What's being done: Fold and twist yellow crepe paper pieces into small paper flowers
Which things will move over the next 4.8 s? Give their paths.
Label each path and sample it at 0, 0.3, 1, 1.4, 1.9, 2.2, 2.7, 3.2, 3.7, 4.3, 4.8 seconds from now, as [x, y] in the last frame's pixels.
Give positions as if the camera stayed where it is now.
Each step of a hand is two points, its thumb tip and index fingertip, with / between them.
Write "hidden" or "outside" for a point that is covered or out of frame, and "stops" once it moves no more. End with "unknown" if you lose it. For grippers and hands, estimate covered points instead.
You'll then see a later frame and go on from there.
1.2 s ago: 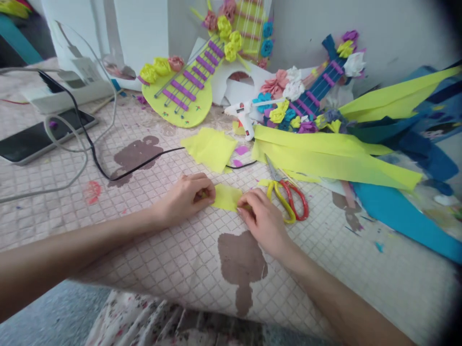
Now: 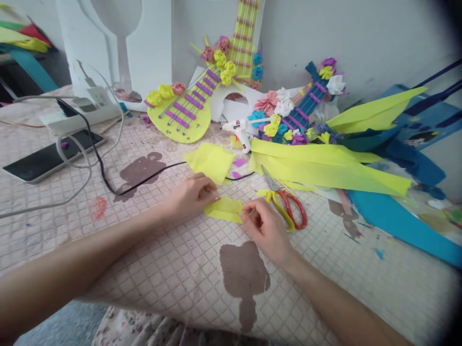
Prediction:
yellow crepe paper piece: [225, 209] [229, 206] [234, 194] [226, 202] [224, 212] [227, 216] [227, 218] [229, 213] stops
left hand: [217, 196]/[215, 194] [215, 199]/[212, 198] [229, 201]/[226, 201] [218, 194]/[216, 199] [211, 207]/[213, 187] [210, 216]/[214, 218] [211, 220]/[213, 218] [212, 215]/[212, 218] [213, 213]/[211, 217] stops
right hand: [245, 215]/[245, 214] [253, 209]/[251, 207] [248, 208]/[250, 208] [246, 218]/[254, 204] [246, 219]/[241, 221] [250, 220]/[242, 222] [246, 224]/[245, 225] [247, 222]/[248, 226] stops

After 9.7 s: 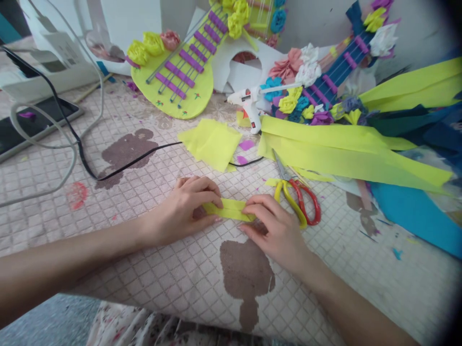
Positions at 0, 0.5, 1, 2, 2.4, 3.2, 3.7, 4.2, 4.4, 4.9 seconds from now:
yellow crepe paper piece: [230, 209] [232, 205] [233, 204] [230, 203] [229, 203] [231, 207] [240, 209] [236, 207] [236, 205] [234, 214]
left hand: [217, 216]/[220, 211] [214, 203]/[217, 207] [214, 200]/[214, 204] [211, 195]/[207, 200] [208, 194]/[208, 196] [243, 216]/[236, 206] [238, 208]/[237, 211] [234, 207]/[230, 209] [231, 205]/[227, 207] [237, 216]/[233, 215]
right hand: [244, 223]/[245, 216] [248, 215]/[245, 215] [251, 208]/[251, 213] [252, 204]/[254, 211] [252, 204]/[253, 208] [255, 211]/[253, 214] [242, 217]/[242, 214] [250, 209]/[238, 208] [259, 202]/[244, 200] [244, 218]/[242, 217]

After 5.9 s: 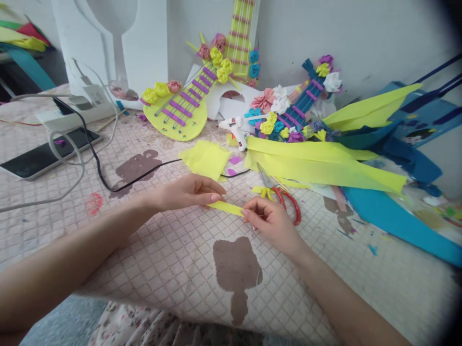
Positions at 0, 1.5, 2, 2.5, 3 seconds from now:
yellow crepe paper piece: [226, 208] [229, 207] [224, 206] [231, 198] [276, 186]
left hand: [221, 202]/[226, 196] [226, 206]/[225, 208] [220, 201]/[224, 202] [215, 199]/[218, 201] [260, 188]/[268, 189]
right hand: [244, 211]/[243, 217] [240, 210]/[240, 222] [245, 207]/[241, 218] [278, 190]/[280, 193] [275, 205]/[282, 196]

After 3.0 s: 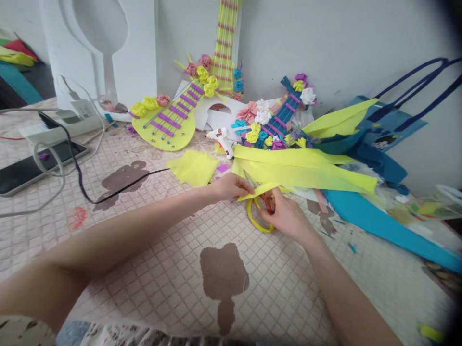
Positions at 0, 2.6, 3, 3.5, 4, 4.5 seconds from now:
yellow crepe paper piece: hidden hidden [198, 168] [215, 200] [214, 210] [213, 211]
left hand: [246, 194]/[253, 195] [219, 256]/[216, 258] [190, 183]/[198, 183] [212, 224]/[213, 228] [202, 222]/[202, 227] [201, 226]/[203, 226]
right hand: [262, 209]/[267, 201] [229, 240]/[234, 247] [223, 240]/[227, 245] [227, 230]/[222, 228] [229, 231]/[223, 229] [228, 234]/[220, 228]

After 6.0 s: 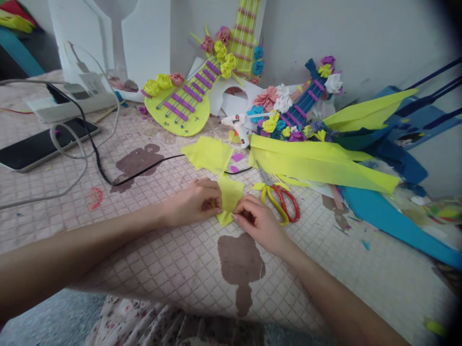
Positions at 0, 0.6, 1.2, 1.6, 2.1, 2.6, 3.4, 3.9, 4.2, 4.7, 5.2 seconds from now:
left hand: [219, 210]/[218, 212] [220, 207]/[214, 210] [218, 209]/[214, 211] [218, 210]/[215, 211] [220, 211]/[222, 214] [220, 222]/[223, 214] [218, 216]/[215, 217] stops
right hand: [236, 217]/[237, 220] [234, 216]/[234, 219] [233, 215]/[235, 218] [233, 216]/[235, 218] [233, 216]/[232, 218] [228, 222]/[230, 216] [236, 224]/[235, 225] [234, 218]/[236, 220] stops

